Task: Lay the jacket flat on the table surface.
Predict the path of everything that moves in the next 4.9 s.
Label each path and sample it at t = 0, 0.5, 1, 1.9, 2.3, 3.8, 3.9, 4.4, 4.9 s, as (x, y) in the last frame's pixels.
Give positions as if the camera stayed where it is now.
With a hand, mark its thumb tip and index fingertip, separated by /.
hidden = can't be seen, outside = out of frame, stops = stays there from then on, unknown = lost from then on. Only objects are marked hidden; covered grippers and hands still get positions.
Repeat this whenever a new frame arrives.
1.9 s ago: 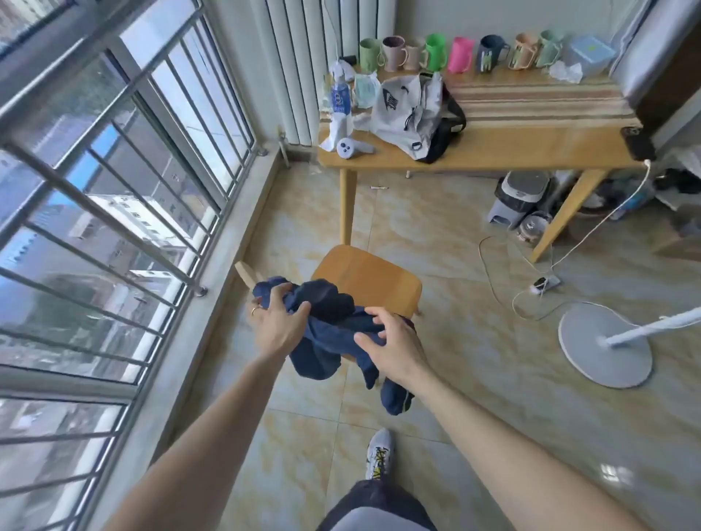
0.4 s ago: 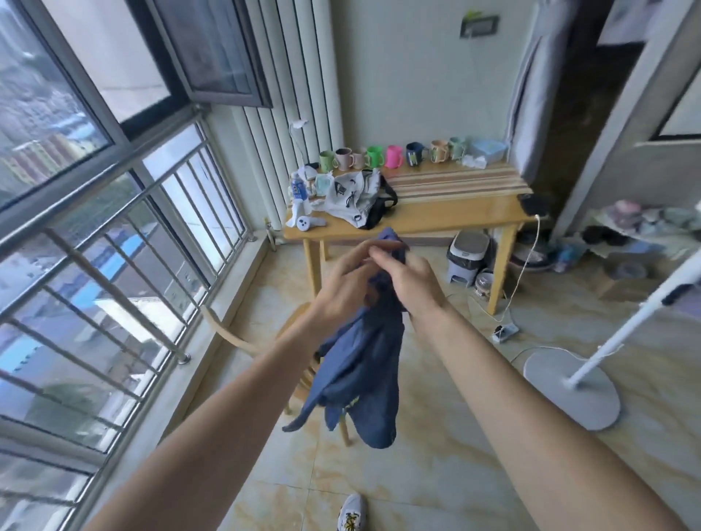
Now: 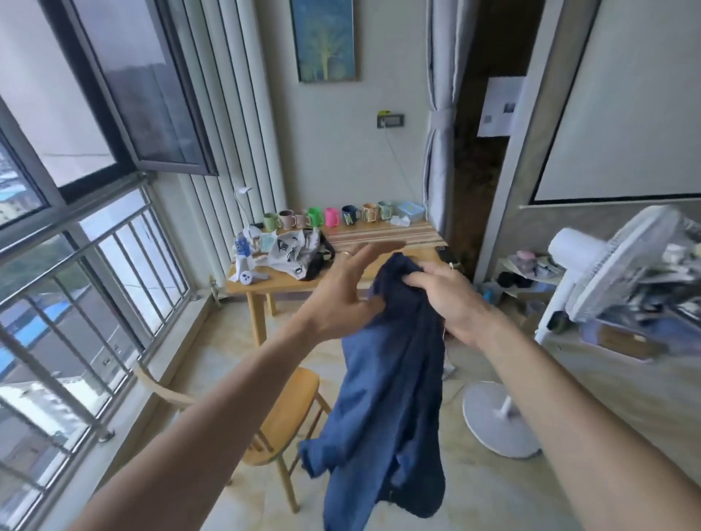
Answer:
navy hooded jacket: (389, 389) (452, 401) (380, 337) (307, 213) (316, 237) (391, 187) (389, 186) (365, 185) (362, 211)
left hand: (373, 298)/(399, 247) (371, 273)/(386, 272) (288, 239)/(290, 238) (294, 163)/(283, 154) (272, 168)/(278, 171) (352, 184)/(343, 182) (351, 178)/(342, 175) (329, 166)/(325, 165) (326, 201)/(324, 201)
right hand: (404, 282)/(386, 280) (519, 321)/(507, 324) (545, 258)/(518, 249) (350, 198)/(366, 183) (349, 165)/(350, 167) (410, 170)/(420, 163) (410, 163)/(418, 157) (391, 156)/(390, 155) (382, 195)/(391, 196)

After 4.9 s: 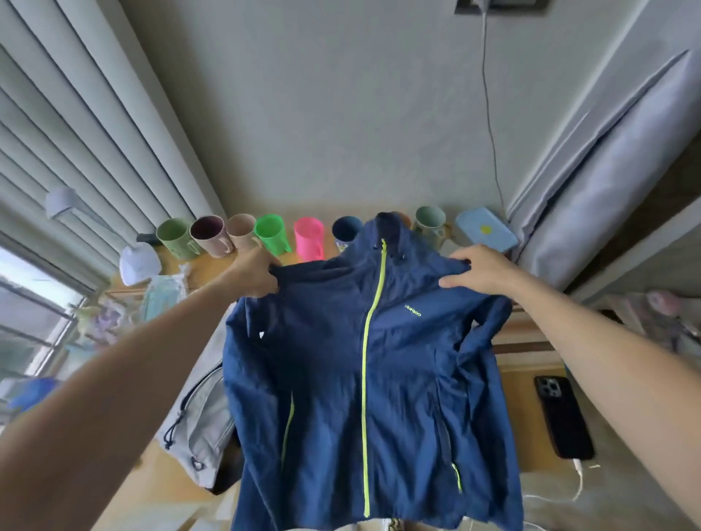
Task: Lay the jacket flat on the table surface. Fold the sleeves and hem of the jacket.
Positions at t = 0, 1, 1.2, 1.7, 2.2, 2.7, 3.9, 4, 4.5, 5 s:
navy hooded jacket: (370, 383) (380, 363) (377, 353) (388, 298) (373, 364) (373, 373) (393, 363) (394, 364) (394, 343) (360, 351)
left hand: (270, 291)/(265, 289) (358, 298)/(358, 296) (359, 291)/(362, 292) (346, 213)/(350, 208) (313, 340)/(327, 325) (372, 356)/(374, 330) (510, 343)/(512, 360) (506, 334)/(514, 354) (411, 299)/(409, 298) (312, 310)/(313, 310)
right hand: (437, 286)/(462, 277) (407, 287)/(414, 280) (402, 282)/(416, 281) (435, 191)/(437, 183) (433, 341)/(416, 334) (438, 385)/(441, 360) (538, 328)/(517, 334) (540, 316)/(517, 321) (445, 262)/(438, 246) (380, 330)/(384, 323)

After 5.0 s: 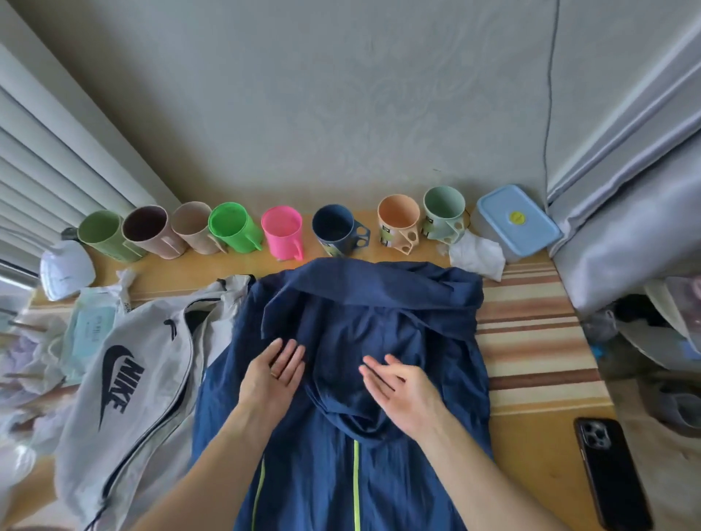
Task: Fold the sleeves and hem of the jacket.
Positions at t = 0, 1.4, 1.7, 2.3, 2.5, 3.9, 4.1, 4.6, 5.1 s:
navy hooded jacket: (350, 400) (356, 394) (359, 398) (402, 403) (404, 413) (408, 402) (416, 392) (404, 395) (402, 391)
left hand: (284, 345)/(288, 340) (283, 317)/(277, 296) (285, 349)/(273, 292) (304, 355)/(298, 314) (290, 358)/(263, 335) (302, 335)/(319, 314) (281, 316)/(292, 299) (316, 316)/(323, 303) (315, 314)/(308, 319)
right hand: (377, 372)/(382, 356) (469, 325)/(460, 302) (479, 335)/(497, 283) (517, 338)/(520, 314) (486, 350)/(496, 321) (530, 361)/(528, 327) (576, 299)/(566, 283) (519, 311)/(530, 320) (508, 343)/(512, 332)

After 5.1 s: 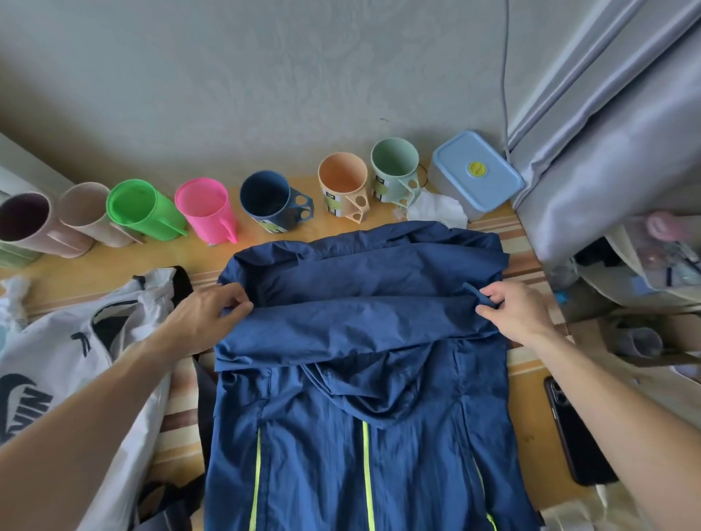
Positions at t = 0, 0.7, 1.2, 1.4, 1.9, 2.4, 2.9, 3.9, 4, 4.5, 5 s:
navy hooded jacket: (364, 378) (367, 379) (368, 379) (366, 381) (368, 388) (363, 418) (372, 444) (404, 481) (389, 443) (364, 363) (373, 359)
left hand: (251, 305)/(245, 313) (239, 301)/(252, 293) (253, 340)/(265, 306) (226, 326)/(243, 320) (304, 327)/(311, 293) (326, 465)/(333, 418) outside (189, 505)/(198, 505) (198, 432)/(194, 439) (261, 351)/(212, 329) (275, 380)/(261, 349)
right hand: (475, 309)/(479, 296) (499, 267)/(495, 279) (478, 277)/(503, 250) (485, 278)/(499, 251) (421, 317)/(424, 282) (386, 470)/(390, 420) outside (603, 431)/(596, 415) (559, 369)/(558, 357) (344, 370)/(349, 331) (345, 349)/(355, 310)

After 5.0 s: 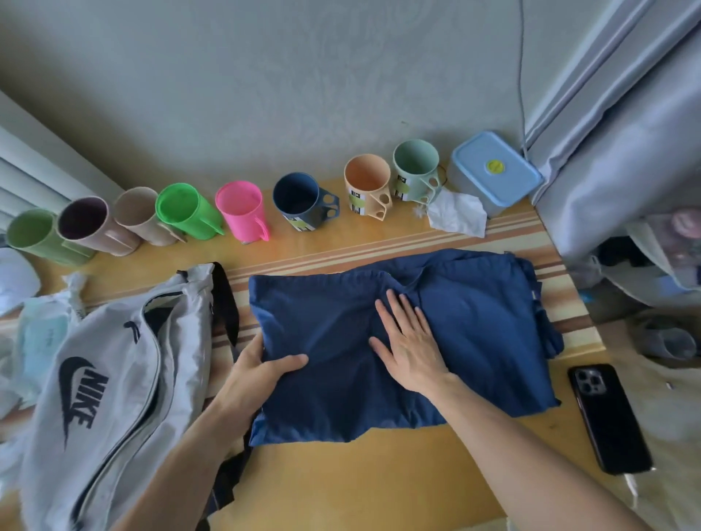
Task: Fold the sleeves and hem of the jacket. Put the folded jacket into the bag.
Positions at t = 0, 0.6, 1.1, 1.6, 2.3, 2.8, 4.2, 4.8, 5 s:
navy hooded jacket: (400, 345) (501, 330) (476, 336) (470, 345) (443, 327) (458, 325) (136, 424) (113, 415) (97, 435)
grey Nike waist bag: (123, 394) (123, 394) (123, 394) (123, 394) (123, 394) (123, 394) (136, 420) (125, 419) (128, 418)
left hand: (311, 360)/(296, 333) (518, 328)/(512, 301) (410, 399)/(448, 349) (419, 400)/(441, 378) (414, 308)/(370, 331) (461, 331)/(423, 305) (24, 491)/(36, 436) (19, 513)/(29, 441) (31, 507)/(48, 433)
right hand: (372, 338)/(380, 301) (610, 321)/(581, 314) (507, 368)/(490, 331) (488, 347)/(473, 319) (462, 327)/(522, 301) (462, 318)/(456, 321) (124, 408)/(135, 390) (48, 447)/(125, 408) (67, 494)/(124, 461)

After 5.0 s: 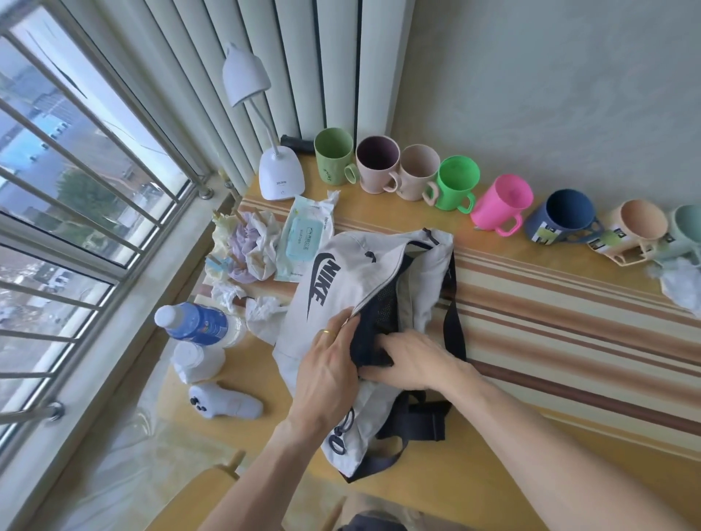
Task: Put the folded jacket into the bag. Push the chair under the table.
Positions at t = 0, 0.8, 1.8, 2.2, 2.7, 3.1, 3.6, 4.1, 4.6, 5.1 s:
navy hooded jacket: (375, 334) (369, 352) hidden hidden hidden hidden hidden hidden hidden hidden
wooden chair: (197, 501) (197, 501) (197, 501) (197, 501) (197, 501) (197, 501) (197, 501) (197, 501) outside outside
left hand: (335, 364)/(353, 315) (339, 415)/(342, 410) (337, 420)/(328, 427) (331, 419)/(323, 425) (321, 480)/(317, 484) outside outside outside outside outside
right hand: (357, 368)/(381, 363) (386, 385)/(387, 383) (396, 293)/(405, 299) (427, 235)/(431, 238) (382, 451)/(384, 435) outside outside outside outside outside

